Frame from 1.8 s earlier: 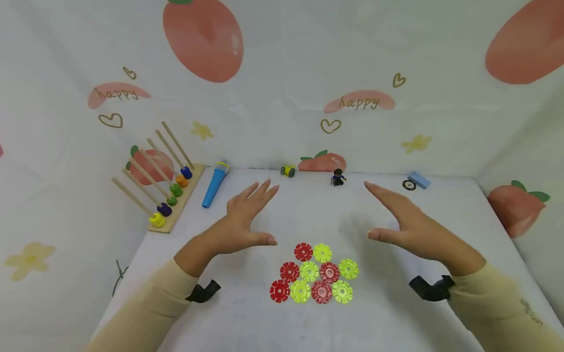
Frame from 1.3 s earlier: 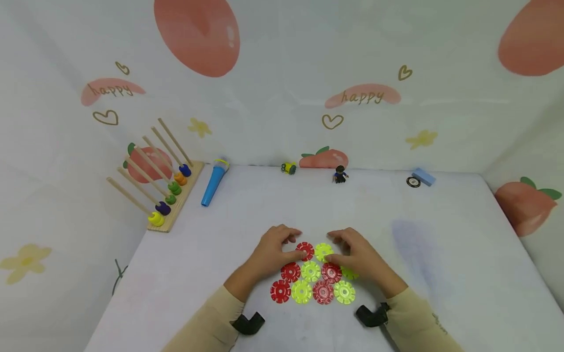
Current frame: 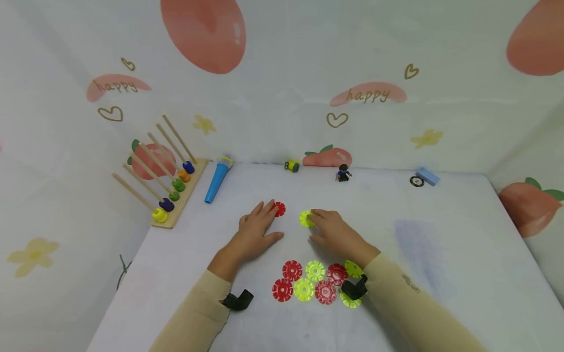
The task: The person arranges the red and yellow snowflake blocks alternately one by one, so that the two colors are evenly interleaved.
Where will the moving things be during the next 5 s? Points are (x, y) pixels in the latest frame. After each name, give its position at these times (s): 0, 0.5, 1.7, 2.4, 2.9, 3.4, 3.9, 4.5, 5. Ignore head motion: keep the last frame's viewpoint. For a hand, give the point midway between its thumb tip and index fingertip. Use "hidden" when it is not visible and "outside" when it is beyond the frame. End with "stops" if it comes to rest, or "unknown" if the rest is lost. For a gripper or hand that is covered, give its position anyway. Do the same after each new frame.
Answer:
yellow snowflake block: (308, 218) (298, 212) (293, 212) stops
red snowflake block: (337, 274) (337, 274) (337, 274) (337, 274) (337, 274) (337, 275) (337, 243) (318, 218) (309, 213)
right hand: (307, 230) (296, 231) (288, 231) (299, 215) (350, 232) (336, 277) (337, 240) (318, 224) (305, 232)

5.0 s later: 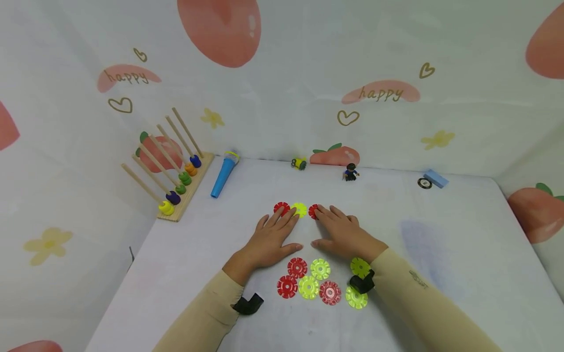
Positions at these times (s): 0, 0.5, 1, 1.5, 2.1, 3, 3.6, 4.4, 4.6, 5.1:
yellow snowflake block: (360, 267) (360, 267) (360, 267) (360, 267) (360, 267) (363, 262) (359, 240) (333, 212) stops

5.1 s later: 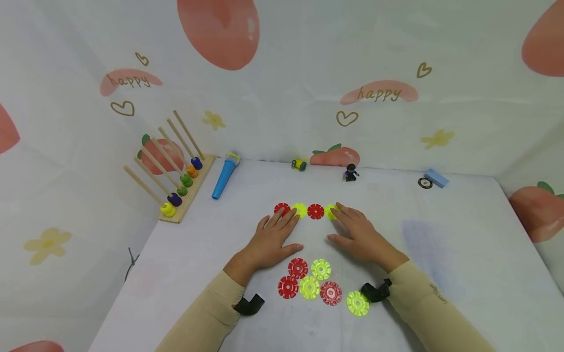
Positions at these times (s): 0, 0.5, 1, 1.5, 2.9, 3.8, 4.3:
red snowflake block: (330, 293) (330, 293) (331, 291) (346, 265) (349, 210) stops
right hand: (328, 226) (345, 241) (329, 294) (346, 262) (345, 225) (342, 228) (350, 220)

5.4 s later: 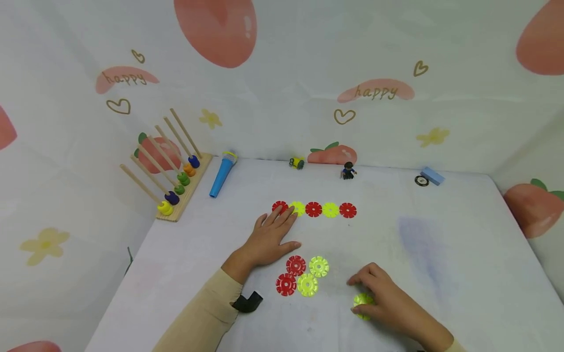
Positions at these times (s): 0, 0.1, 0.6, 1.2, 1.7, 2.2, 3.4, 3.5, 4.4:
yellow snowflake block: (363, 305) (364, 305) (371, 274) (369, 209) stops
red snowflake block: (295, 266) (295, 266) (295, 266) (295, 266) (295, 266) (295, 266) (295, 266) (296, 264) (362, 224)
right hand: (350, 303) (355, 305) (367, 268) (373, 211) (358, 224) (358, 224) (299, 257) (293, 265) (363, 219)

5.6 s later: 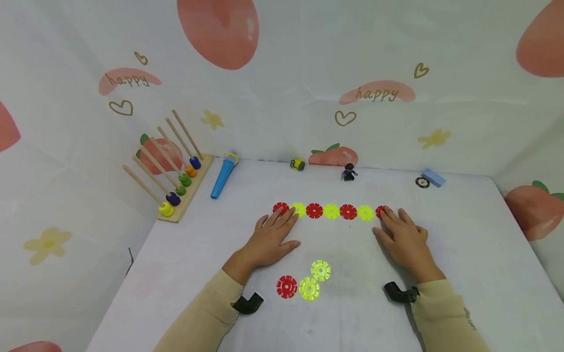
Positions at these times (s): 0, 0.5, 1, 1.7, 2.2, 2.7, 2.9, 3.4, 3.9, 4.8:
yellow snowflake block: (320, 271) (320, 271) (320, 271) (325, 270) (391, 220) (403, 215) stops
right hand: (377, 222) (375, 221) (363, 227) (327, 267) (398, 218) (409, 216) (399, 223) (394, 222) (394, 218) (286, 290)

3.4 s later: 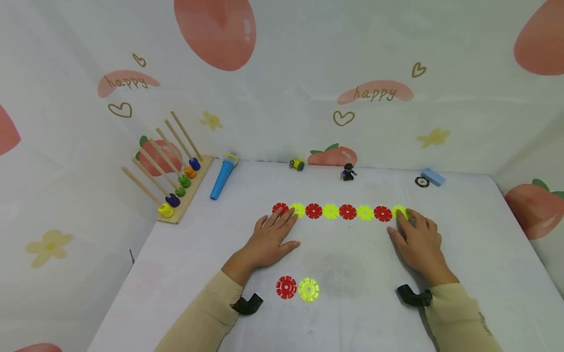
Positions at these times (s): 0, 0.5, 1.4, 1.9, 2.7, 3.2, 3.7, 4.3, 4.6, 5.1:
red snowflake block: (286, 286) (286, 286) (286, 286) (315, 260) (423, 215) (420, 213) stops
right hand: (394, 222) (394, 218) (285, 290) (317, 258) (428, 216) (418, 220) (415, 219) stops

